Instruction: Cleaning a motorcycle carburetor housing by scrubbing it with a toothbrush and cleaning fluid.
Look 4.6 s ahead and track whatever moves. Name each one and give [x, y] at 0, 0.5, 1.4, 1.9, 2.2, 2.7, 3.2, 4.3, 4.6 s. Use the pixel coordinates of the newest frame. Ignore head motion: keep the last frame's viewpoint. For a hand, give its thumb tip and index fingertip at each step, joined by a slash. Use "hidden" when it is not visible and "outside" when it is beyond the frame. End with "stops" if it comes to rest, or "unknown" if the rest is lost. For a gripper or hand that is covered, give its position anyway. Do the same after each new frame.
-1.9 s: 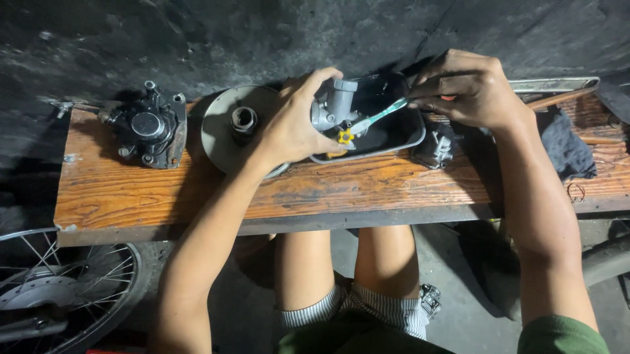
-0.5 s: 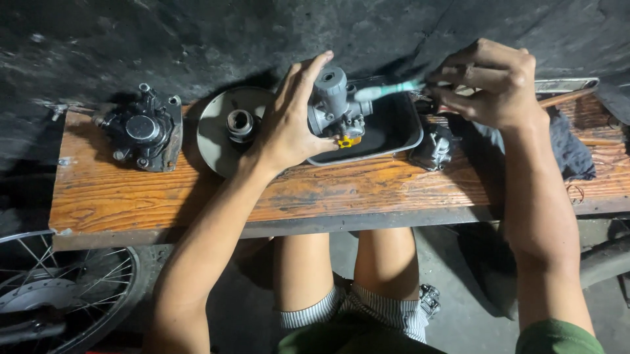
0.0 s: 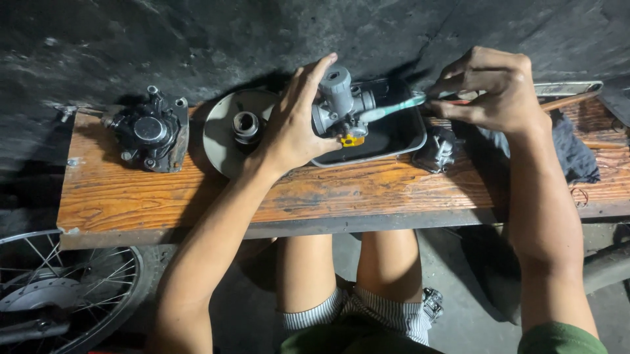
teal and white toothbrush: [399, 106] [398, 86] [404, 87] [405, 83] [408, 84] [403, 92] [405, 91] [405, 103] [405, 90]
left hand: [351, 141]/[332, 57] [350, 141]/[334, 61] [351, 145]/[334, 62] [353, 145]/[339, 64] [345, 145]/[339, 64] [344, 146]/[341, 66] [347, 145]/[343, 68] [346, 142]/[338, 65] [342, 142]/[336, 63]
right hand: [428, 103]/[437, 89] [428, 85]/[437, 80] [434, 89]/[444, 78] [437, 87]/[456, 88] [438, 87]/[450, 79] [434, 93]/[442, 84] [436, 89]/[447, 82] [436, 100]/[452, 93] [435, 81]/[452, 88]

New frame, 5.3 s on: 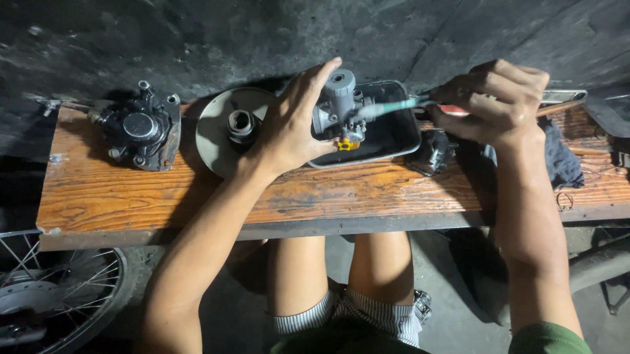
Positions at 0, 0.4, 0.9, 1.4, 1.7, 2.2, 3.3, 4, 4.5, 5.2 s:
silver carburetor with yellow knob: [341, 109] [342, 109] [343, 111] [344, 111] [344, 111] [346, 113] [349, 110] [343, 119] [350, 119] [349, 122]
teal and white toothbrush: [398, 105] [396, 111] [400, 97] [396, 106] [392, 111] [399, 101] [402, 90] [395, 100] [395, 96] [398, 116]
left hand: [348, 141]/[334, 62] [346, 138]/[336, 61] [346, 142]/[336, 62] [344, 143]/[336, 64] [340, 142]/[336, 64] [345, 142]/[338, 66] [319, 129]/[350, 73] [362, 138]/[339, 61] [352, 142]/[361, 74] [330, 151]/[356, 78]
right hand: [431, 97]/[452, 103] [426, 106]/[441, 102] [428, 91]/[439, 89] [426, 96]/[438, 95] [417, 110]/[432, 99] [430, 97]/[438, 91] [430, 94]/[437, 82] [416, 97]/[427, 93] [422, 94]/[433, 90] [423, 114]/[437, 103]

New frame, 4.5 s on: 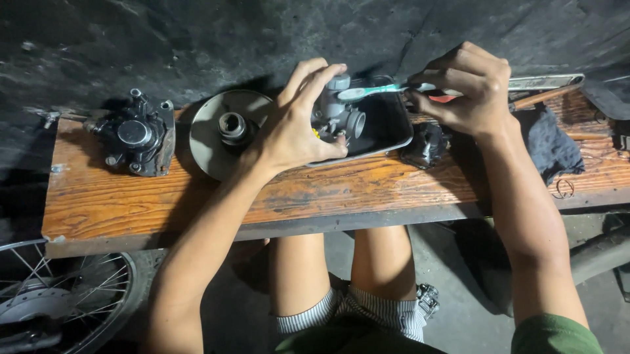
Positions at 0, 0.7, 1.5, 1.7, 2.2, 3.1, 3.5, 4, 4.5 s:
teal and white toothbrush: [381, 89] [385, 109] [379, 103] [384, 99] [381, 100] [383, 97] [387, 99] [384, 96] [391, 82]
left hand: [341, 138]/[343, 69] [320, 148]/[338, 74] [319, 132]/[337, 81] [312, 129]/[335, 80] [318, 130]/[337, 81] [315, 130]/[335, 80] stops
right hand: [408, 87]/[419, 82] [410, 106]/[423, 94] [406, 100]/[414, 90] [413, 93]/[427, 88] [407, 97]/[419, 88] [407, 97]/[417, 88] [413, 97]/[433, 94] [410, 96]/[445, 100] [419, 78]/[429, 79]

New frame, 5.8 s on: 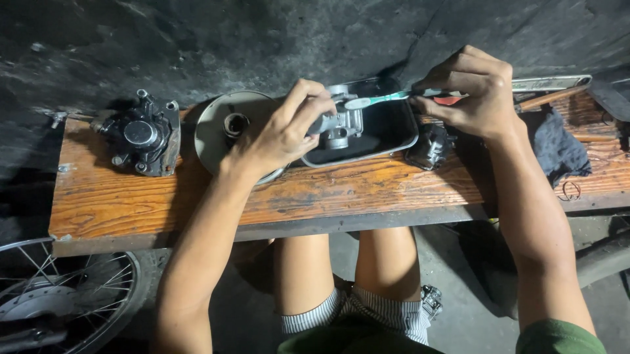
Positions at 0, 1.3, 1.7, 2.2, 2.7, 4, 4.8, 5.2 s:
silver carburetor with yellow knob: [337, 118] [337, 115] [336, 115] [336, 114] [334, 114] [355, 74] [387, 77] [361, 95]
teal and white toothbrush: [388, 97] [386, 101] [386, 107] [387, 97] [380, 100] [489, 96] stops
left hand: [318, 119]/[331, 110] [323, 128]/[330, 106] [320, 125]/[330, 104] [320, 125]/[330, 103] [319, 125]/[329, 103] [370, 68]/[354, 23] [371, 116]/[352, 19] [348, 99]/[338, 21]
right hand: [411, 96]/[424, 90] [412, 101]/[423, 91] [410, 108]/[427, 96] [409, 93]/[425, 95] [403, 98]/[426, 103] [403, 96]/[402, 58] [382, 129]/[399, 58] [366, 134]/[382, 67]

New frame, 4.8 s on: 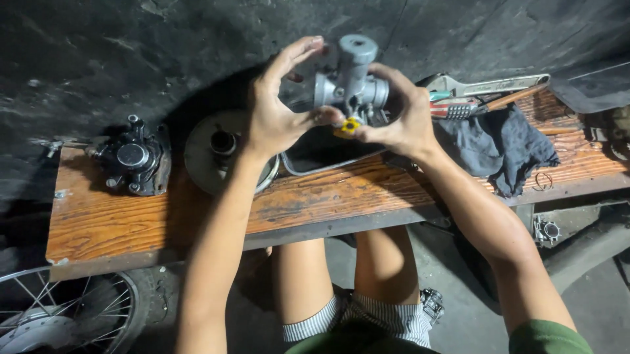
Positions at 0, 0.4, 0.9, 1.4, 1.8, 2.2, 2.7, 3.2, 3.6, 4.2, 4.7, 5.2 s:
silver carburetor with yellow knob: [351, 87] [333, 104] [325, 109] [330, 109] [325, 115] [333, 113] [333, 108] [329, 105] [333, 105] [333, 103] [338, 109] [311, 97]
dark grey rag: [469, 146] [469, 146] [469, 146] [469, 146] [469, 146] [469, 146] [482, 131] [545, 53] [464, 82] stops
dark grey rag: [522, 146] [522, 146] [522, 146] [522, 146] [522, 146] [522, 146] [522, 146] [522, 146] [522, 146] [592, 92] [400, 51] [342, 111]
left hand: [338, 121]/[315, 39] [316, 108]/[303, 42] [296, 93]/[306, 51] [290, 70]/[307, 54] [309, 76]/[331, 76] [323, 106]/[323, 76] [318, 87]/[320, 76] [308, 78]/[316, 75] [310, 78]/[320, 74] [311, 74]/[320, 75] [314, 79]/[321, 89] [311, 71]/[309, 88]
right hand: [353, 134]/[363, 70] [341, 139]/[349, 79] [336, 152]/[345, 84] [336, 150]/[346, 88] [342, 145]/[347, 90] [336, 136]/[346, 87] [477, 136]/[477, 120] [534, 62]/[595, 41] [488, 107]/[525, 56] [584, 96]/outside [406, 79]/[397, 71] [387, 132]/[361, 143]

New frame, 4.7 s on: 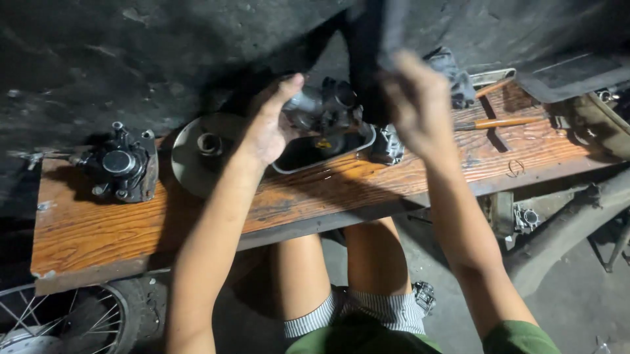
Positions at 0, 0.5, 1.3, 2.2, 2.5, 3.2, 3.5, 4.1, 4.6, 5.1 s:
silver carburetor with yellow knob: [323, 108] [296, 97] [312, 91] [295, 83] [293, 103] [271, 77] [246, 65] [191, 91] [183, 115] [171, 128]
dark grey rag: [377, 49] [325, 107] [354, 73] [336, 99] [341, 94] [319, 101] [316, 118] [232, 89] [221, 102] [204, 105]
left hand: [298, 80]/[306, 90] [295, 72]/[295, 89] [278, 67]/[297, 84] [260, 97]/[258, 85] [312, 150]/[280, 75] [294, 88]/[261, 74] [290, 108]/[213, 60] [172, 121]/[114, 88] [181, 148]/[126, 125] [181, 157]/[131, 149]
right hand: [385, 76]/[376, 69] [370, 127]/[347, 138] [359, 115]/[377, 143] [305, 122]/[306, 131] [317, 105]/[323, 120] [317, 142]/[323, 157] [324, 93]/[336, 118] [229, 122]/[232, 105] [226, 123]/[238, 122] [226, 119]/[236, 117]

